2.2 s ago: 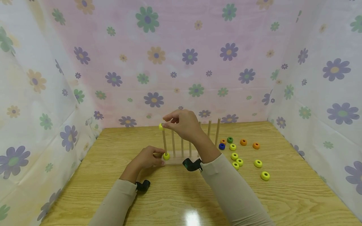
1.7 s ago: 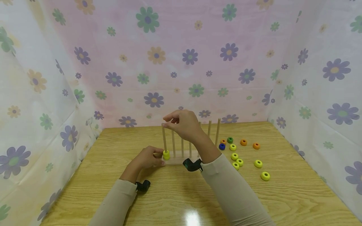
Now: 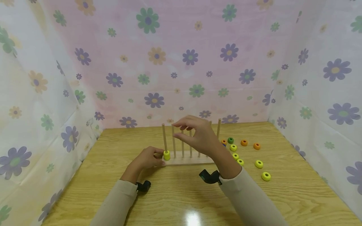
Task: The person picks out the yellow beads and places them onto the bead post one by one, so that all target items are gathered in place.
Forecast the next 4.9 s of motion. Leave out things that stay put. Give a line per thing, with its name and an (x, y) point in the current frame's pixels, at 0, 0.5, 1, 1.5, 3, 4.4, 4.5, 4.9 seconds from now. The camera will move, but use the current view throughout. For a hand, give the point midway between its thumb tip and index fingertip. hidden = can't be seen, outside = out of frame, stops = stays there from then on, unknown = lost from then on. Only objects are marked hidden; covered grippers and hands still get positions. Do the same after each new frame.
right hand: (176, 131) (187, 136) (199, 137) (214, 136) (234, 137) (236, 146) stops

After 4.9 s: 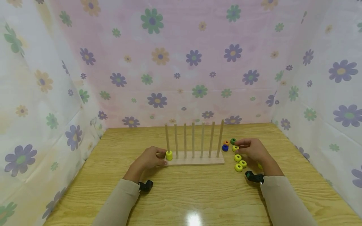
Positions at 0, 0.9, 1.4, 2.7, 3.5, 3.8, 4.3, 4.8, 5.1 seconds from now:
yellow bead: (236, 148) (236, 147) (236, 142) (235, 133) (236, 126) (235, 123) (228, 121) (224, 120) (219, 119)
right hand: (238, 148) (239, 146) (238, 143) (236, 133) (238, 127) (237, 124) (230, 122) (225, 121) (220, 120)

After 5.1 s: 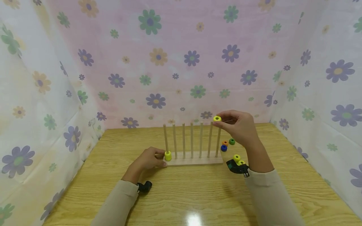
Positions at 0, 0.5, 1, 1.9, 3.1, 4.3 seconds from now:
yellow bead: (217, 119) (206, 117) (197, 118) (187, 117) (174, 119) (166, 121)
right hand: (219, 120) (207, 118) (198, 119) (187, 118) (174, 121) (166, 121)

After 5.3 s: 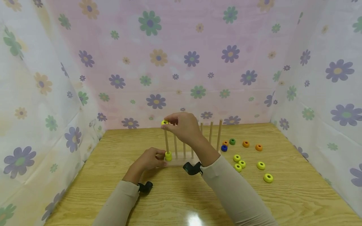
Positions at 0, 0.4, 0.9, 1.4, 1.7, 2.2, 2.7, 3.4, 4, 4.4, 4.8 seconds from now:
yellow bead: (165, 123) (165, 123) (165, 123) (168, 151) stops
right hand: (165, 124) (165, 124) (165, 125) (166, 125) (166, 125) (167, 123) (170, 124) (179, 125) (187, 130) (191, 137) (194, 144)

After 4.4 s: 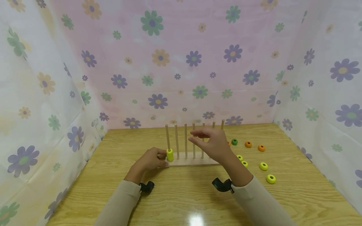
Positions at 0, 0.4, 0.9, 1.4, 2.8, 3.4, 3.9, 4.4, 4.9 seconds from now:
right hand: (193, 137) (196, 144) (204, 147) (214, 148) (233, 146) (238, 150) (241, 153) (240, 154) (240, 156)

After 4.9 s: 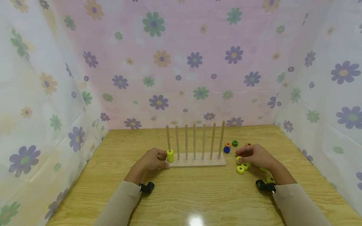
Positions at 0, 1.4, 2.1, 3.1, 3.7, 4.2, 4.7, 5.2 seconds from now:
yellow bead: (239, 160) (239, 159) (240, 157) (240, 150) (239, 147) (238, 145) (237, 143) (235, 141)
right hand: (241, 157) (241, 156) (242, 157) (242, 150) (242, 147) (240, 146) (240, 144) (238, 142)

